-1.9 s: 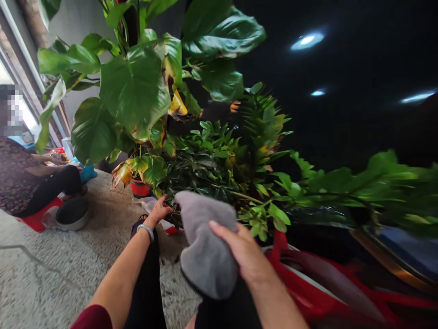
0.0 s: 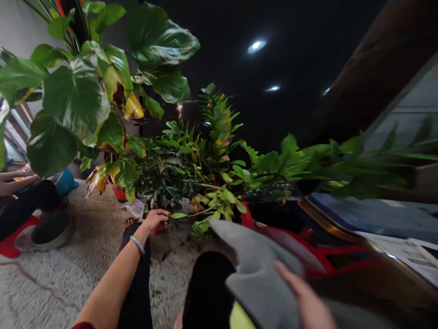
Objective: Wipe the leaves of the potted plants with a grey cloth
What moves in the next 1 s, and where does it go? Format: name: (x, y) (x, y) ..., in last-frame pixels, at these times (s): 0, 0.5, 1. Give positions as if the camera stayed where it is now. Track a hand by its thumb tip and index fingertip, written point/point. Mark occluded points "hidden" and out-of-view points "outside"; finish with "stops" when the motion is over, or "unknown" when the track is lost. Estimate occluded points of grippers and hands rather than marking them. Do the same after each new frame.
grey cloth: (260, 279) (200, 262) (195, 253)
right hand: (263, 256)/(261, 256) (199, 236)/(203, 233) (201, 226)/(199, 227)

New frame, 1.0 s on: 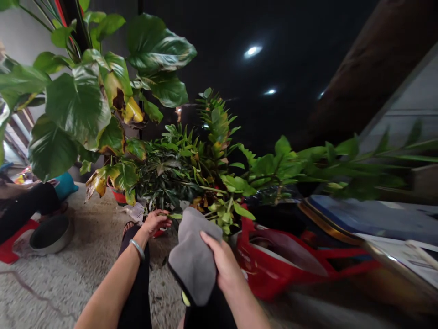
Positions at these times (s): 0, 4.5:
grey cloth: (195, 255) (190, 242)
left hand: (168, 218)/(167, 213) (142, 197)/(146, 193)

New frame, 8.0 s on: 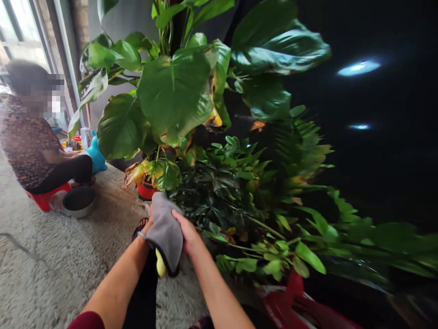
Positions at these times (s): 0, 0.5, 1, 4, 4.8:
grey cloth: (165, 233) (189, 217) (200, 225) (264, 234) (219, 301)
right hand: (169, 208)/(167, 214) (188, 210)/(188, 210) (203, 216)/(200, 216) (281, 227)/(276, 222) (230, 267)/(223, 264)

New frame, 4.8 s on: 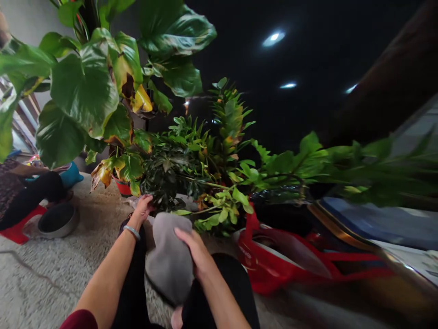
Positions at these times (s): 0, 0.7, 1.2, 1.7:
grey cloth: (170, 257) (229, 276) (204, 265) (191, 242)
left hand: (154, 196)/(152, 195) (172, 208)/(170, 207) (169, 205)/(169, 205) (167, 207)/(168, 205)
right hand: (175, 227)/(174, 228) (238, 254)/(239, 253) (205, 240)/(203, 239) (198, 216)/(198, 218)

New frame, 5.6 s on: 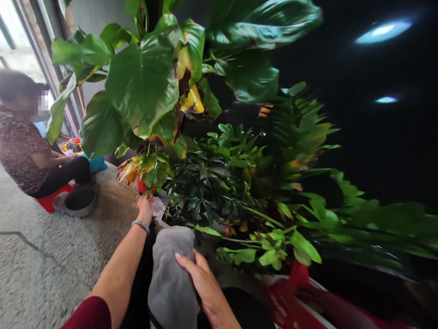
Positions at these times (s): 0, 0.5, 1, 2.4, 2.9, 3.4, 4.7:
grey cloth: (173, 277) (179, 190) (200, 198) (216, 254) (213, 309) hidden (212, 283)
right hand: (178, 253)/(175, 247) (184, 192)/(183, 187) (203, 198)/(202, 194) (224, 245)/(225, 239) (231, 314)/(224, 300) unknown

